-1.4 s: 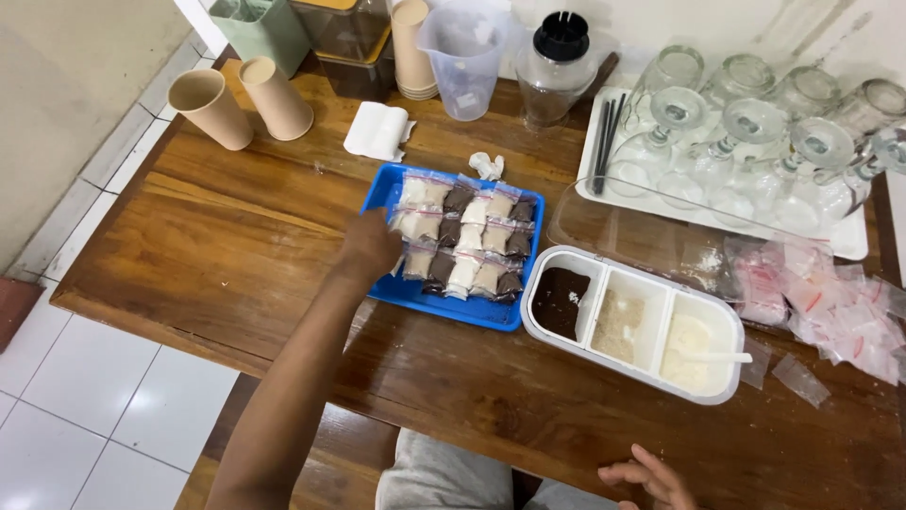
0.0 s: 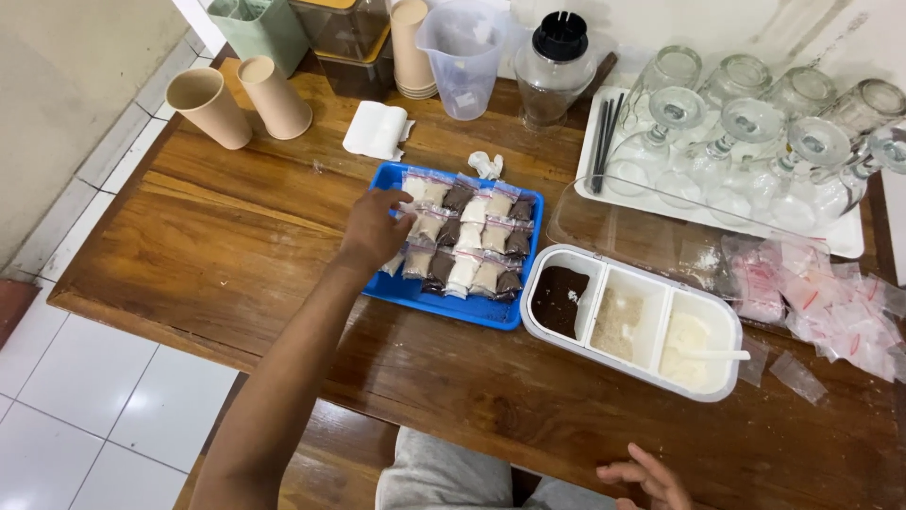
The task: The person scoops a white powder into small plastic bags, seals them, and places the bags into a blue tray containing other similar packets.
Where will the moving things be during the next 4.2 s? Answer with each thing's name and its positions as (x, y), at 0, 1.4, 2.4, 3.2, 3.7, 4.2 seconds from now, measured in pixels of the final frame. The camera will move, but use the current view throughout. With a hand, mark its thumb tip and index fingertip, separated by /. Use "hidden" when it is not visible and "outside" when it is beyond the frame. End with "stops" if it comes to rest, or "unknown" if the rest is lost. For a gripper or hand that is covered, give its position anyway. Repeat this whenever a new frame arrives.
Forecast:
left hand: (412, 213)/(406, 196) (408, 220)/(398, 198) (402, 229)/(385, 207) (390, 267)/(381, 240) (392, 263)/(391, 238) (512, 325)/(506, 312)
right hand: (617, 505)/(630, 444) (620, 508)/(633, 447) (617, 502)/(629, 443) (618, 495)/(625, 441) (750, 506)/outside (904, 402)/outside

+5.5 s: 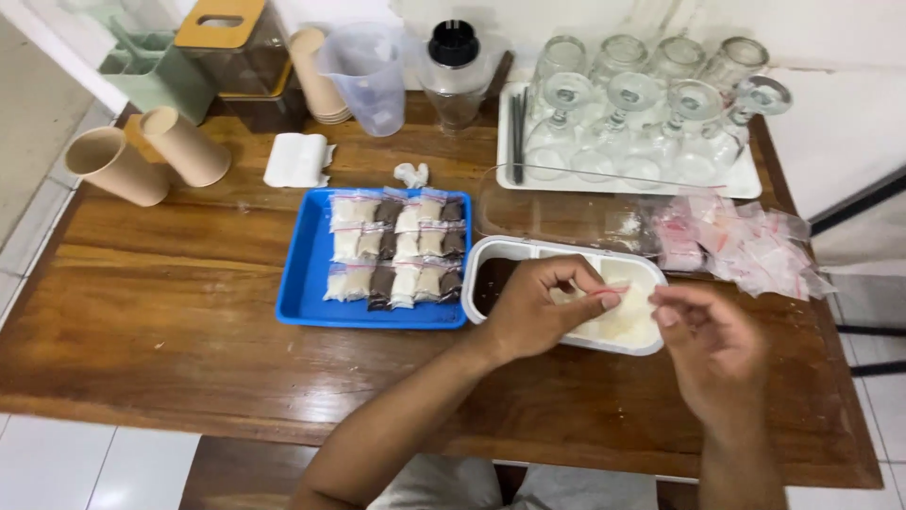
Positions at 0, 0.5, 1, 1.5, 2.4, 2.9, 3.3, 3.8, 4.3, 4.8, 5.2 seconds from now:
small clear zip bag with red seal: (602, 295) (669, 243) (657, 264) (653, 258) (654, 259) (558, 270) (557, 283) (612, 249) (646, 244) (652, 307) (665, 354)
left hand: (616, 299)/(607, 304) (655, 238)/(664, 249) (649, 253)/(648, 266) (657, 254)/(650, 268) (646, 238)/(635, 270) (542, 276)/(545, 280) (546, 282)/(533, 290) (585, 250)/(625, 219) (647, 287)/(621, 276) outside outside/(691, 463)
right hand: (658, 317)/(657, 298) (700, 274)/(678, 231) (677, 274)/(660, 263) (663, 273)/(662, 252) (676, 264)/(670, 239) (712, 241)/(700, 208) (724, 245)/(712, 205) (645, 295)/(643, 243) (671, 258)/(681, 274) (688, 322)/(686, 338) (698, 369)/(699, 384)

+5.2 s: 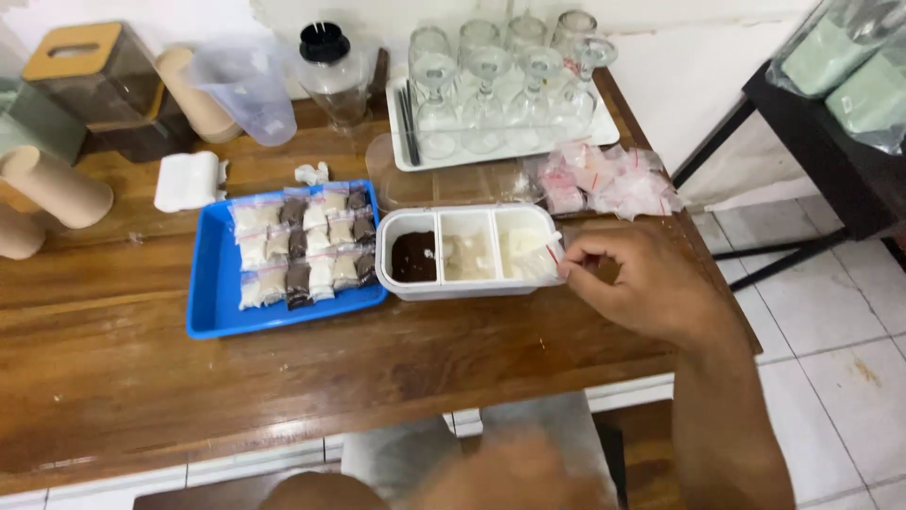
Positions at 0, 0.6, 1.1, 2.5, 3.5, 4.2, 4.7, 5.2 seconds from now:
small clear zip bag with red seal: (539, 261) (510, 267) (487, 270) (479, 287) (489, 304) (467, 260) (486, 232) (500, 243)
white plastic spoon: (541, 244) (541, 244) (541, 244) (541, 244) (541, 244) (541, 244) (525, 229) (535, 248)
left hand: (569, 398)/(552, 320) (530, 286)/(523, 244) (507, 302)/(506, 250) (494, 292)/(499, 290) (499, 322)/(509, 306) (490, 278)/(478, 247) (508, 249)/(500, 215) (519, 258)/(501, 229)
right hand: (566, 264)/(570, 278) (520, 265)/(527, 285) (528, 276)/(505, 256) (495, 295)/(493, 273) (506, 309)/(496, 304) (553, 249)/(550, 223) (527, 223)/(524, 226) (536, 235)/(535, 240)

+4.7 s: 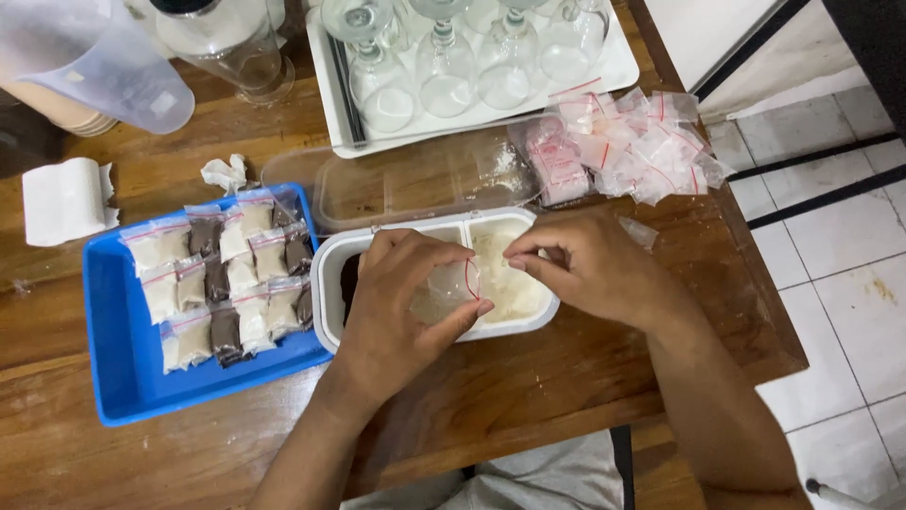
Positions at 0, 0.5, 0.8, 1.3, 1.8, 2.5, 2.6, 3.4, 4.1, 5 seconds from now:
small clear zip bag with red seal: (454, 282) (476, 290) (476, 289) (467, 281) stops
white plastic spoon: (510, 264) (526, 273) (532, 262) (527, 259) (523, 269) (546, 251) (548, 248) (518, 260) (523, 261) (525, 276)
left hand: (486, 304)/(472, 257) (503, 311)/(477, 268) (498, 299)/(480, 269) stops
right hand: (512, 258)/(508, 263) (526, 260)/(526, 267) (541, 241)/(536, 241) (533, 246)/(530, 245) (529, 261)/(525, 255) (573, 226)/(568, 219) (580, 220)/(575, 212) (546, 238)/(541, 236) (569, 249)/(563, 244) (537, 255)/(535, 257)

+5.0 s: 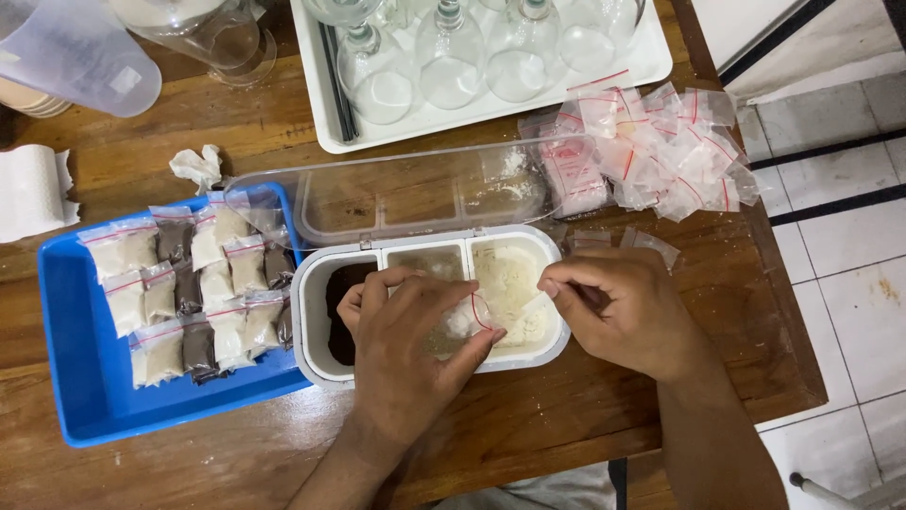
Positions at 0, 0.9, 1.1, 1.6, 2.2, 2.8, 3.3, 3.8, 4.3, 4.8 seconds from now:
white plastic spoon: (532, 307) (554, 283) (539, 290) (510, 304) (571, 275) (525, 298) (545, 282) (555, 277) (514, 302) (526, 302)
right hand: (546, 283)/(544, 286) (605, 249)/(596, 246) (583, 259)/(576, 253) (549, 305)/(541, 298) (620, 268)/(615, 260) (539, 282)/(537, 282) (574, 252)/(567, 250) (610, 239)/(601, 240) (557, 289)/(552, 281) (584, 292)/(583, 289)

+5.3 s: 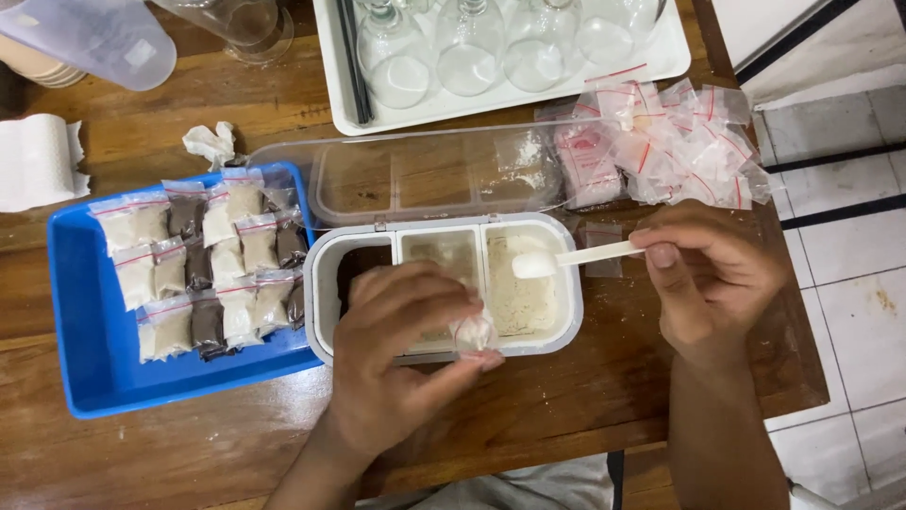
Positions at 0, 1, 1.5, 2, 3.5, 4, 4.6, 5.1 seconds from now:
small clear zip bag with red seal: (474, 331) (468, 316) (473, 304) (467, 311) (471, 309) (482, 306) (488, 307) (478, 305)
white plastic spoon: (578, 256) (539, 258) (535, 286) (544, 280) (567, 264) (577, 262) (557, 275) (529, 290)
left hand: (503, 368)/(479, 309) (506, 331)/(482, 286) (501, 321)/(481, 288) (500, 323)/(483, 288) (502, 336)/(486, 284) (513, 322)/(484, 277) (525, 321)/(495, 283) (514, 317)/(492, 278)
right hand: (650, 241)/(637, 239) (560, 250)/(557, 247) (547, 264)/(547, 270) (562, 250)/(559, 254) (614, 225)/(604, 225) (631, 223)/(620, 222) (607, 242)/(595, 239) (573, 287)/(571, 279)

